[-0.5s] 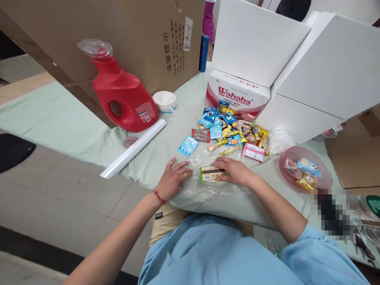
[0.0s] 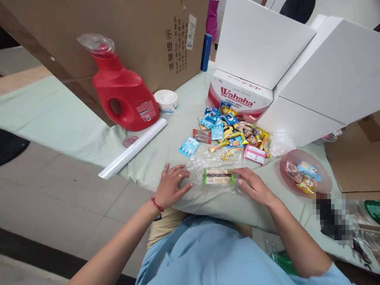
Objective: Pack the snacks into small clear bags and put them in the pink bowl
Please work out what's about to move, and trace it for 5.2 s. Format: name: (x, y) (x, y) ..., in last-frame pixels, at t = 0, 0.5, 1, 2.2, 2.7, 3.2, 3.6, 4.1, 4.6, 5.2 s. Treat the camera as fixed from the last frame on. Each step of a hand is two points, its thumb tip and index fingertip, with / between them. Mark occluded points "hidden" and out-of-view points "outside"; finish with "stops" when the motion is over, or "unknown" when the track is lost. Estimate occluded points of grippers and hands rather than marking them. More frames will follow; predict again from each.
green-edged cracker pack: (218, 177) (218, 176) (220, 176) (222, 173) (220, 176) (209, 170) (208, 170) (219, 177) (299, 169) hidden
clear plastic wrap sheet: (208, 164) (200, 166) (202, 164) (228, 172) (231, 179) (209, 170) (208, 170) (220, 177) (299, 169) hidden
left hand: (190, 183)/(189, 178) (179, 172)/(178, 171) (214, 184)/(221, 174) (213, 175)/(216, 173) (217, 189)/(223, 174) (212, 191)/(220, 179) (191, 187)/(198, 187) (224, 183)/(219, 171) (207, 176)/(206, 172) (204, 177)/(208, 176)
right hand: (233, 184)/(228, 173) (234, 169)/(232, 168) (220, 154)/(219, 149) (218, 186)/(212, 188) (240, 179)/(241, 179) (213, 168)/(212, 169) (207, 178)/(209, 170) (227, 183)/(225, 173) (306, 163)/(302, 163) (277, 149)/(275, 148)

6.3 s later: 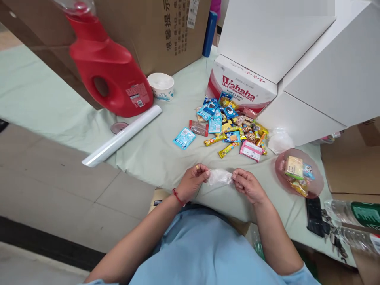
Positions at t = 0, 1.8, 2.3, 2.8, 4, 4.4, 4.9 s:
clear plastic wrap sheet: (220, 177) (225, 171) (218, 171) (212, 172) (227, 183) (227, 185) (219, 185)
brown snack packet: hidden hidden (250, 134) (250, 134) (250, 134) (249, 133) (224, 175)
left hand: (213, 172)/(209, 175) (202, 176)/(201, 178) (200, 179)/(196, 178) (175, 163)/(170, 162) (205, 173)/(209, 162) stops

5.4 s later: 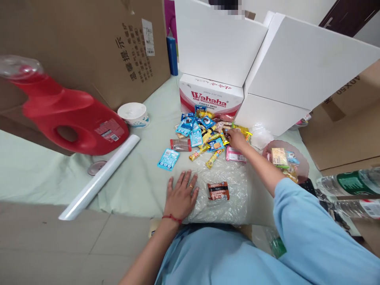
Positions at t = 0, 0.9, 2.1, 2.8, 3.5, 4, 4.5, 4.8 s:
clear plastic wrap sheet: (220, 194) (215, 200) (212, 194) (214, 192) (218, 176) (209, 175) (204, 179) (228, 178)
brown snack packet: (218, 191) (218, 191) (218, 191) (218, 191) (218, 191) (218, 191) (212, 181) (220, 180)
brown patterned snack packet: (228, 136) (220, 187) (218, 179) (218, 179) (218, 179) (218, 179) (213, 178) (220, 177)
left hand: (196, 188)/(197, 176) (197, 188)/(198, 176) (189, 182)/(192, 176) (198, 200)/(202, 196) (195, 173)/(194, 177) (195, 173)/(186, 160) (196, 174)/(197, 173) (216, 182)/(222, 179)
right hand: (228, 137)/(226, 135) (221, 196)/(219, 182) (228, 223)/(223, 219) (231, 176)/(233, 177) (232, 163)/(230, 158) (218, 167)/(215, 168) (217, 189)/(207, 187) (220, 197)/(213, 194)

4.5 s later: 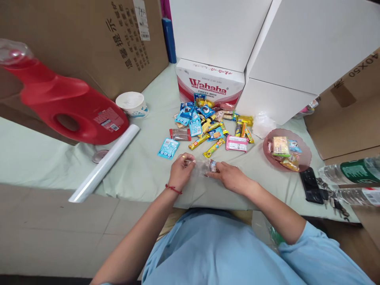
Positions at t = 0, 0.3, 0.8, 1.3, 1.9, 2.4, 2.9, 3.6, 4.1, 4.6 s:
clear plastic wrap sheet: (203, 167) (227, 166) (225, 169) (205, 164) (279, 154) (285, 157) stops
brown snack packet: (211, 169) (218, 168) (217, 169) (204, 165) (277, 158) (285, 159) stops
brown patterned snack packet: (212, 165) (219, 164) (217, 166) (205, 163) (279, 152) (285, 156) stops
clear plastic wrap sheet: hidden hidden hidden hidden hidden hidden hidden (253, 132) (202, 181) (199, 177)
left hand: (195, 162)/(196, 161) (215, 169)/(221, 167) (216, 178)/(221, 170) (205, 193)/(212, 185) (187, 178)/(189, 175) (187, 177)/(190, 174) (186, 177)/(189, 175) (184, 178)/(186, 176) (199, 173)/(198, 181) (186, 171)/(186, 175)
right hand: (216, 176)/(206, 174) (219, 184)/(212, 181) (233, 169)/(232, 169) (201, 165)/(206, 160) (284, 158)/(285, 148) (295, 158)/(294, 153) (295, 145)/(295, 143) (257, 131)/(263, 134) (208, 176)/(207, 178) (216, 180)/(211, 182)

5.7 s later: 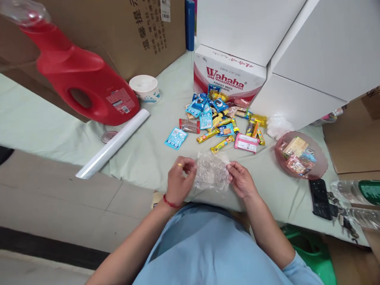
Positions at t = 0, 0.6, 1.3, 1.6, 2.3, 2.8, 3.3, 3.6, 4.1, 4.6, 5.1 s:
clear plastic wrap sheet: (212, 171) (214, 172) (210, 167) (209, 168) (215, 170) (213, 170) (210, 168) (212, 168) (203, 174) (210, 178) (214, 176)
left hand: (199, 166)/(196, 165) (203, 162)/(199, 165) (182, 153)/(181, 155) (182, 153)/(181, 155) (188, 173)/(182, 159) (190, 173)/(181, 154) (194, 170)/(185, 150) (197, 169)/(189, 146) (166, 163)/(170, 148) (200, 167)/(204, 161) (200, 169)/(200, 154)
right hand: (226, 166)/(227, 167) (231, 168)/(230, 162) (241, 166)/(238, 164) (197, 184)/(199, 172) (191, 171)/(191, 166) (197, 166)/(198, 168) (205, 160)/(207, 162) (205, 161)/(206, 163) (239, 148)/(242, 152) (233, 146)/(235, 151) (235, 168)/(231, 158)

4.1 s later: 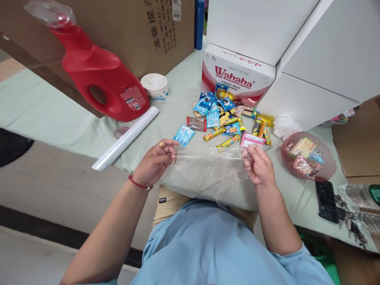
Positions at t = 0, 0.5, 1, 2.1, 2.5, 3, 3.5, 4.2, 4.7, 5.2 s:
clear plastic wrap sheet: (211, 170) (216, 175) (220, 173) (220, 177) (214, 177) (222, 178) (223, 177) (225, 176) (224, 175) (228, 177)
light blue snack sachet: (183, 135) (183, 135) (183, 135) (183, 135) (182, 141) (213, 120) (229, 133) (227, 134) (227, 133) (222, 137)
light blue snack sachet: (213, 118) (213, 118) (213, 118) (211, 112) (181, 136) (214, 115) (229, 129) (227, 131) (228, 130) (222, 133)
left hand: (176, 158)/(179, 144) (207, 164)/(211, 158) (206, 166)/(206, 152) (204, 167)/(202, 150) stops
right hand: (246, 146)/(248, 151) (239, 144)/(241, 150) (241, 166)/(237, 156) (213, 115)/(210, 110) (184, 137)/(179, 134) (219, 121)/(215, 118) (236, 135)/(229, 129) (234, 133)/(229, 128) (236, 133)/(230, 127) (227, 138)/(225, 130)

